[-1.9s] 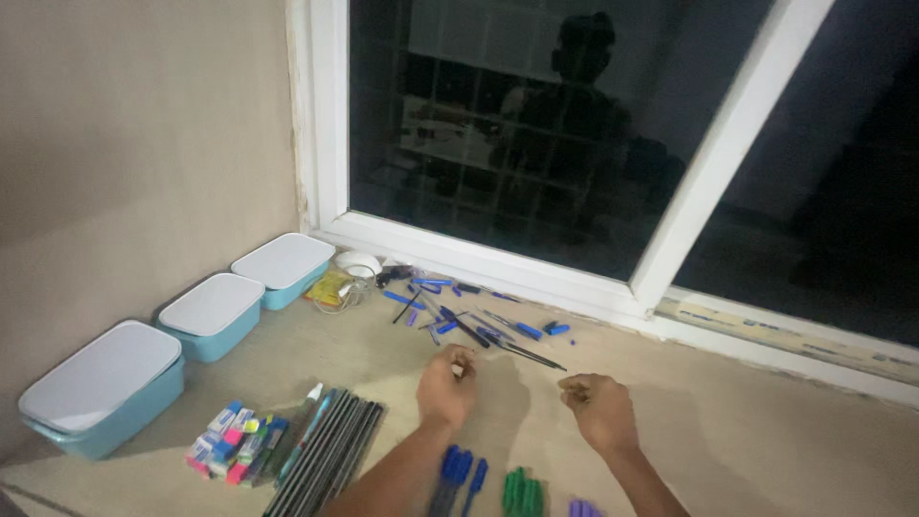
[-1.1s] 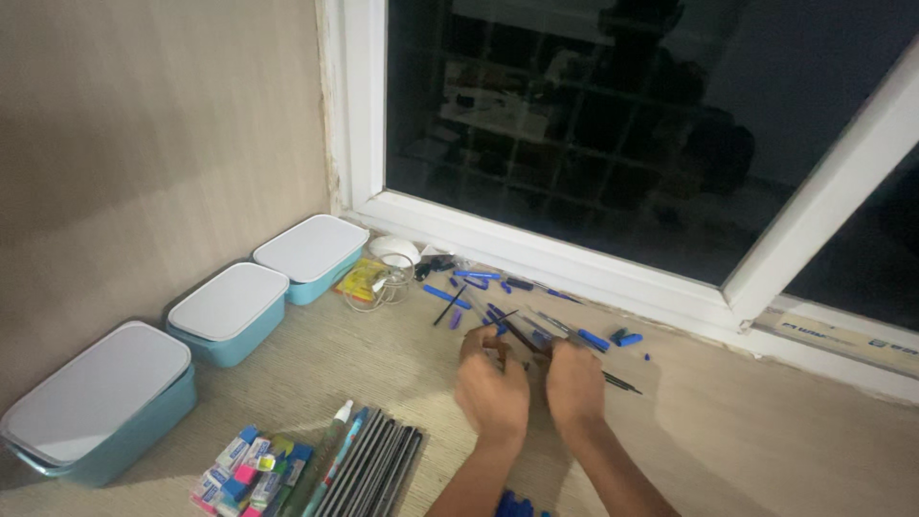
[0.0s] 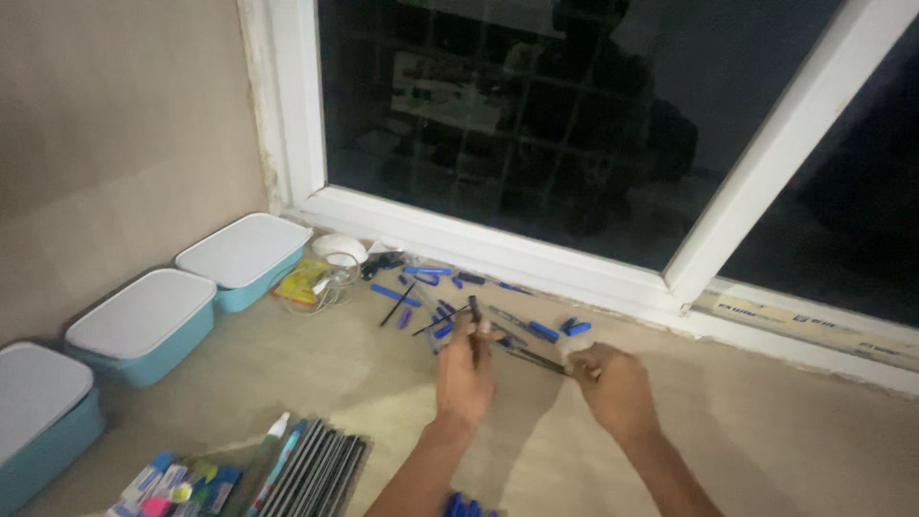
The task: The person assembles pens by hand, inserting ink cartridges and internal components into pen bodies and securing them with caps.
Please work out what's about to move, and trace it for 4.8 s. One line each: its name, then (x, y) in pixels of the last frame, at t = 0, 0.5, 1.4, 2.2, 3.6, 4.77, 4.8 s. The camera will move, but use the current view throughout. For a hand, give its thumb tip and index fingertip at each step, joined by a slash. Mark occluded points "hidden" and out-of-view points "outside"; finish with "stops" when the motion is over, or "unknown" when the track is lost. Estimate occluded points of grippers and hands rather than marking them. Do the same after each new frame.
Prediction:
black pen barrel: (475, 322) (414, 312) (394, 291) (422, 290) (476, 306) (498, 330) (499, 330)
thin dark ink refill: (513, 287) (513, 287) hidden (515, 290) (545, 285) (556, 345) (556, 346)
left hand: (484, 339)/(477, 317) (423, 300)/(419, 299) (403, 307)/(397, 296) (426, 308)/(417, 306) (469, 312)/(472, 299) (484, 326)/(494, 320) (484, 325)/(494, 319)
right hand: (579, 369)/(573, 361) (534, 354)/(533, 347) (497, 287)/(490, 277) (533, 298)/(518, 280) (571, 300)/(565, 292) (590, 362)/(588, 354) (591, 361)/(589, 352)

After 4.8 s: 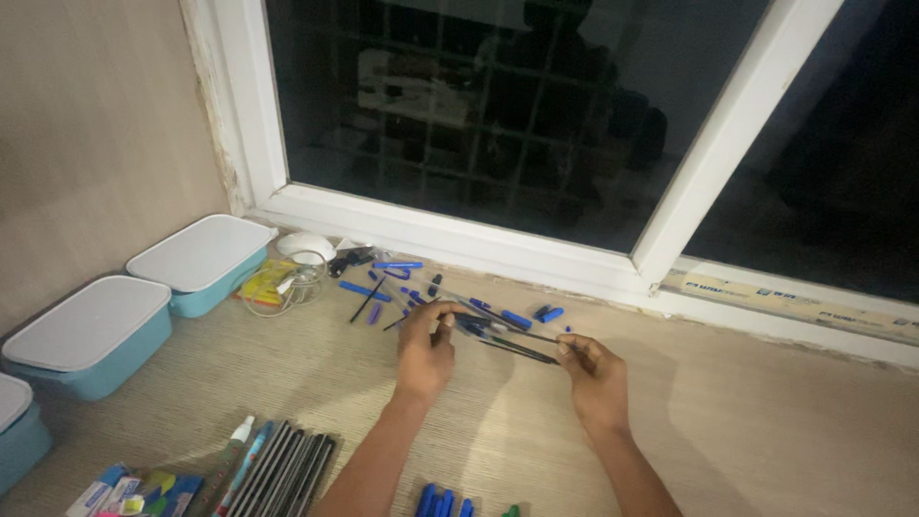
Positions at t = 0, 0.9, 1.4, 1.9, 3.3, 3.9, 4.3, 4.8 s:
black pen barrel: (465, 322) (501, 347) (474, 321) (454, 302) (479, 335) (494, 346) (495, 343) (504, 346)
thin dark ink refill: (526, 335) (529, 354) (512, 304) (460, 274) hidden hidden hidden hidden
left hand: (451, 317)/(461, 310) (501, 352)/(495, 346) (476, 318)/(479, 324) (456, 310)/(459, 309) (484, 339)/(494, 329) (491, 348)/(501, 336) stops
right hand: (560, 347)/(558, 339) (547, 353)/(545, 357) (627, 335)/(592, 356) (580, 352)/(583, 343) (554, 349)/(554, 333) (565, 349)/(566, 340) (557, 349)/(560, 339) (554, 351)/(559, 340)

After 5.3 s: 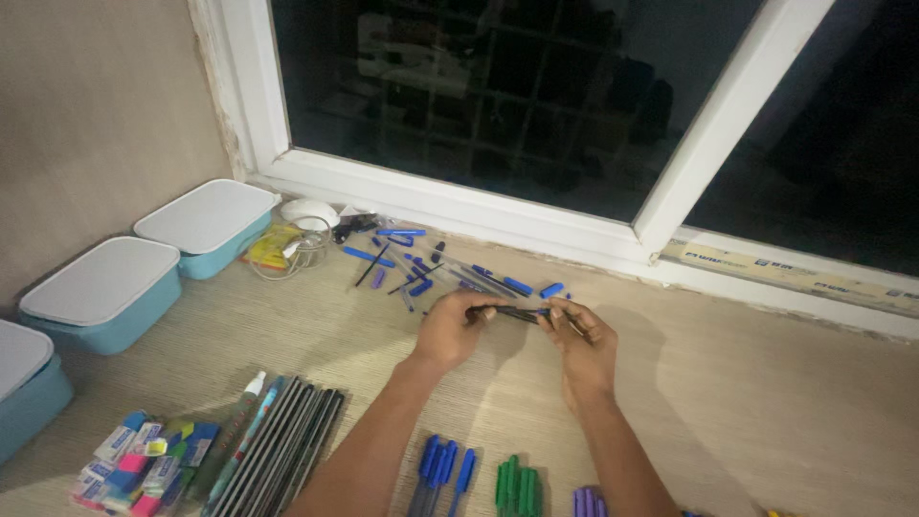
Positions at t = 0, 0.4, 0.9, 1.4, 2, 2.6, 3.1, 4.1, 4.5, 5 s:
black pen barrel: (505, 310) (501, 313) (501, 314) (501, 312) (499, 311) (502, 312) (502, 315) (474, 295) (410, 261) (337, 248)
left hand: (494, 315)/(506, 302) (500, 317)/(509, 305) (499, 322)/(509, 311) (492, 312)/(501, 301) (494, 316)/(499, 306) (499, 317)/(506, 304) (500, 316)/(507, 306) (489, 306)/(485, 283) (401, 258)/(416, 270) (345, 264)/(341, 266)
right hand: (555, 312)/(549, 303) (537, 315)/(535, 318) (538, 307)/(531, 330) (541, 309)/(534, 335) (537, 312)/(532, 317) (542, 304)/(534, 333) (538, 309)/(533, 336) (571, 302)/(545, 319) (543, 300)/(532, 316) (480, 273)/(474, 262)

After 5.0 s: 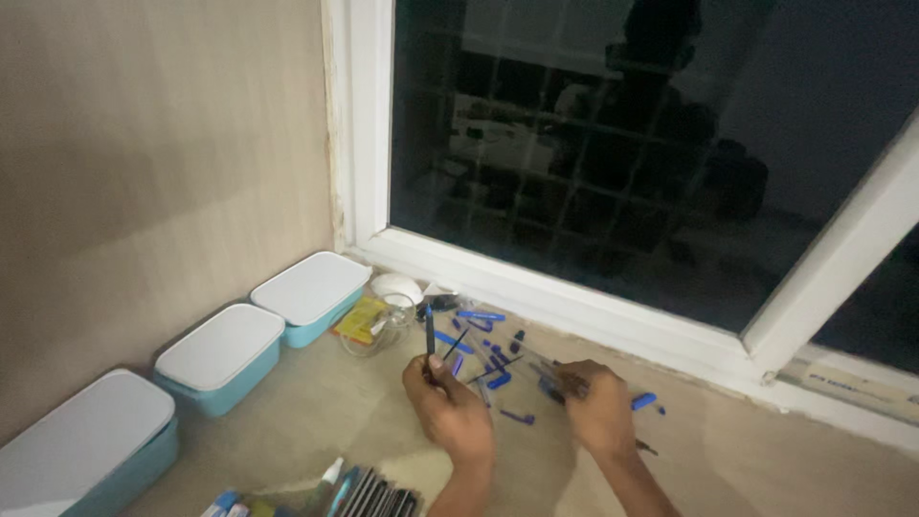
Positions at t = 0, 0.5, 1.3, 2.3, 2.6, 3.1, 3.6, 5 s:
black pen barrel: (429, 342) (455, 349) (533, 362) (556, 379) (610, 414) outside outside outside
black pen cap: (517, 342) (516, 346) (594, 322) (593, 361) (619, 362) (811, 490) outside hidden
left hand: (436, 360)/(430, 359) (458, 353)/(454, 351) (531, 367)/(530, 364) (547, 383)/(547, 389) (598, 416)/(597, 409) outside/(791, 501) outside outside
right hand: (568, 379)/(562, 364) (536, 345)/(509, 330) (606, 310)/(608, 311) (579, 358)/(590, 359) (613, 388)/(621, 340) (837, 514)/(809, 472) outside outside

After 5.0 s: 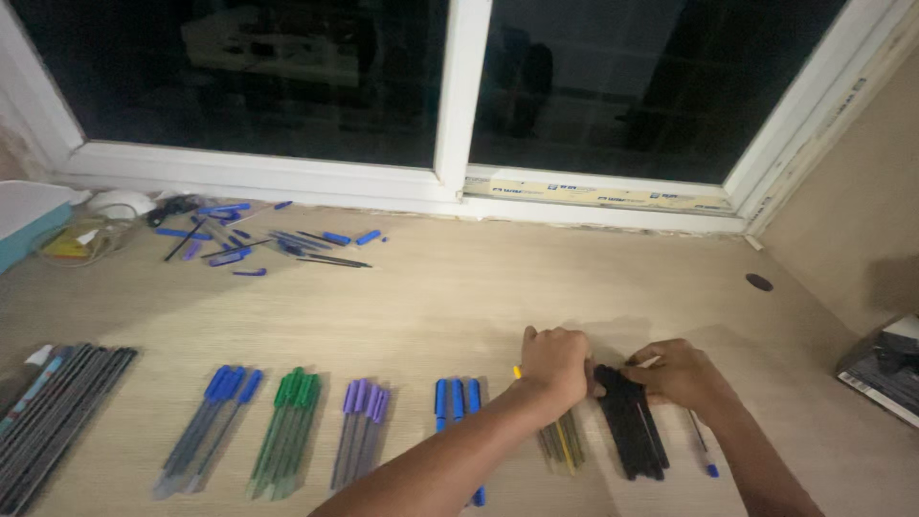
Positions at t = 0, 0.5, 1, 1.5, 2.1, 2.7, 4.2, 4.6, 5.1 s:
blue pen barrel: (225, 208) (225, 208) (225, 208) (225, 208) (225, 208) (225, 208) (225, 208) (233, 208) (244, 207)
slim ink refill: hidden hidden hidden (208, 253) (206, 245) (205, 242) (153, 242) (160, 246) hidden
left hand: (599, 383)/(580, 374) (507, 321)/(495, 319) (342, 270)/(340, 262) (239, 278)/(234, 268) (184, 256)/(177, 248) (188, 250)/(175, 241) (92, 231)/(93, 233) (105, 230)/(113, 233) (122, 230)/(122, 229)
right hand: (623, 370)/(630, 368) (643, 367)/(634, 355) (460, 288)/(478, 293) (357, 276)/(363, 283) (348, 251)/(349, 243) (313, 238)/(307, 232) (191, 217)/(185, 211) (186, 207)/(163, 201) (197, 205)/(193, 210)

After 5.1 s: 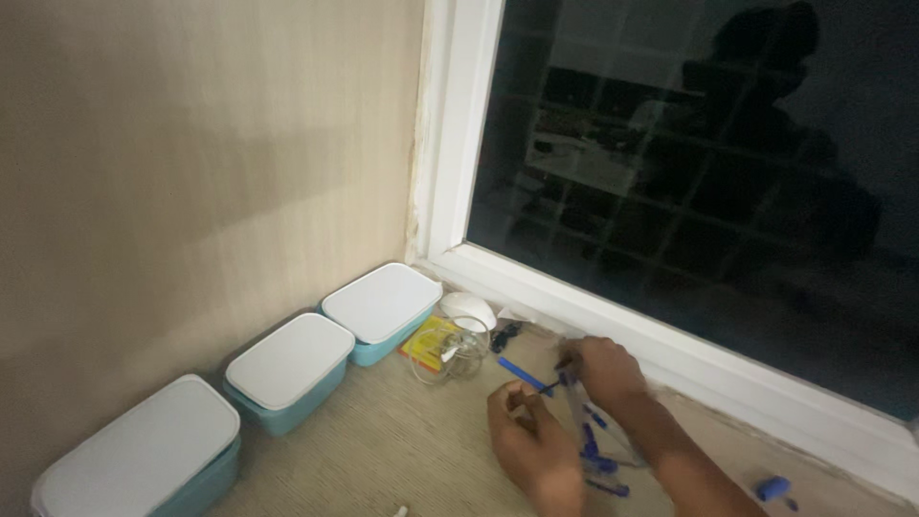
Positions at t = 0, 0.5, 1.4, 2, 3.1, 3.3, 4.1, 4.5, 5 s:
blue pen barrel: (606, 371) (634, 382) (637, 415) (562, 398) (705, 493) (706, 508) (716, 516) (714, 508) (709, 495)
blue ink refill: hidden hidden hidden hidden (791, 494) (799, 503) (816, 495) (749, 501) outside
left hand: (528, 391)/(524, 385) (567, 389)/(561, 385) (643, 408)/(655, 415) (567, 385)/(564, 387) outside/(717, 499) outside/(708, 510) outside outside outside/(715, 504)
right hand: (575, 359)/(562, 358) (629, 341)/(620, 340) (706, 444)/(693, 442) (727, 483)/(729, 486) (770, 511)/(755, 501) outside/(760, 507) (788, 513)/(774, 498) (743, 514)/(735, 511) outside

